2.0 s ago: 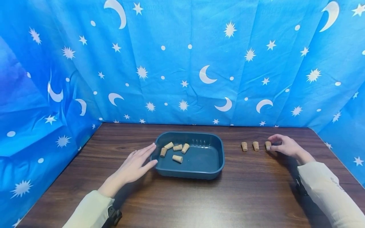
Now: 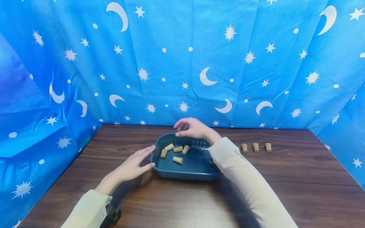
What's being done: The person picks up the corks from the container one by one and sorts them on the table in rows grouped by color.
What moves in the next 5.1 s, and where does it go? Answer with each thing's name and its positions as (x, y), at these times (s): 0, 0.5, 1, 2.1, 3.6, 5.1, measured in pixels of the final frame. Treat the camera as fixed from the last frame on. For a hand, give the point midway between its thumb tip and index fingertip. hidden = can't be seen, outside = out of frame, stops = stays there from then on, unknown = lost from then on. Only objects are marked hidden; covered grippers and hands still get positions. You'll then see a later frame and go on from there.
tan cork: (164, 153) (164, 153) (164, 153) (165, 154) (166, 149) (234, 132)
right hand: (168, 130) (165, 138) (162, 145) (157, 153) (160, 148) (225, 130)

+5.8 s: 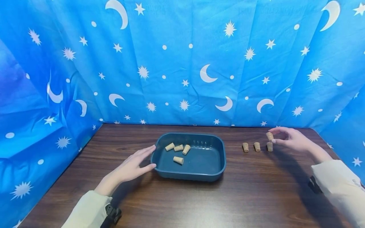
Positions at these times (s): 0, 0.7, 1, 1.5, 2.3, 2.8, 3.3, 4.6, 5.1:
tan cork: (270, 136) (283, 144) (282, 145) stops
right hand: (260, 135) (273, 142) (272, 144) (272, 145) (272, 141) (250, 129) (209, 123) (175, 137) (178, 144)

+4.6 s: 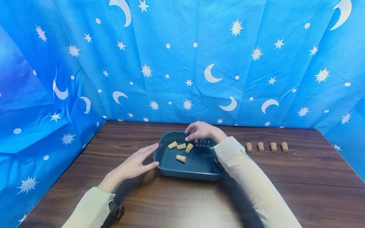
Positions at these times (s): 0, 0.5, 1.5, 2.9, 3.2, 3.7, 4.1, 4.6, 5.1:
tan cork: (189, 148) (189, 148) (188, 151) (194, 132) (206, 130) (224, 131) (238, 138) (250, 151) (253, 159)
right hand: (178, 135) (181, 142) (177, 150) (184, 132) (194, 131) (213, 130) (227, 137) (238, 149) (242, 156)

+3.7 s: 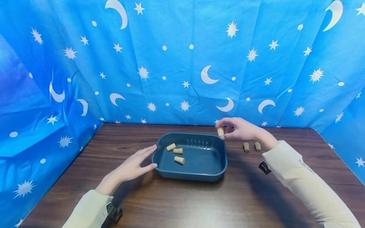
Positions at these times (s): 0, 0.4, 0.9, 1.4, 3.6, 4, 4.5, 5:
tan cork: (221, 132) (235, 139) (247, 152) (250, 160) stops
right hand: (210, 132) (224, 138) (235, 150) (239, 157) (238, 159) (239, 159) (241, 155) (228, 138)

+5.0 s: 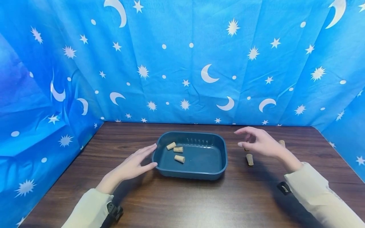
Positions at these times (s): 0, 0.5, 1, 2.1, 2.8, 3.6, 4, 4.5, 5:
tan cork: (180, 159) (180, 159) (180, 159) (180, 159) (178, 161) (176, 162) (177, 156) (178, 148) (183, 137)
right hand: (228, 138) (197, 133) (172, 138) (171, 156) (172, 157) (170, 161) (171, 155) (172, 148) (178, 137)

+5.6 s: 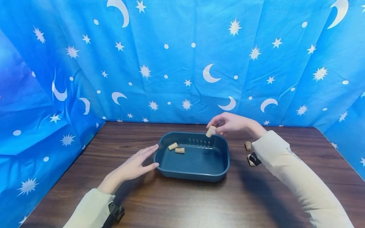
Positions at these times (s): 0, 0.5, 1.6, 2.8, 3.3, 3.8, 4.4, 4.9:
tan cork: (210, 132) (240, 134) (262, 151) (264, 158) stops
right hand: (202, 130) (228, 130) (252, 147) (254, 154) stops

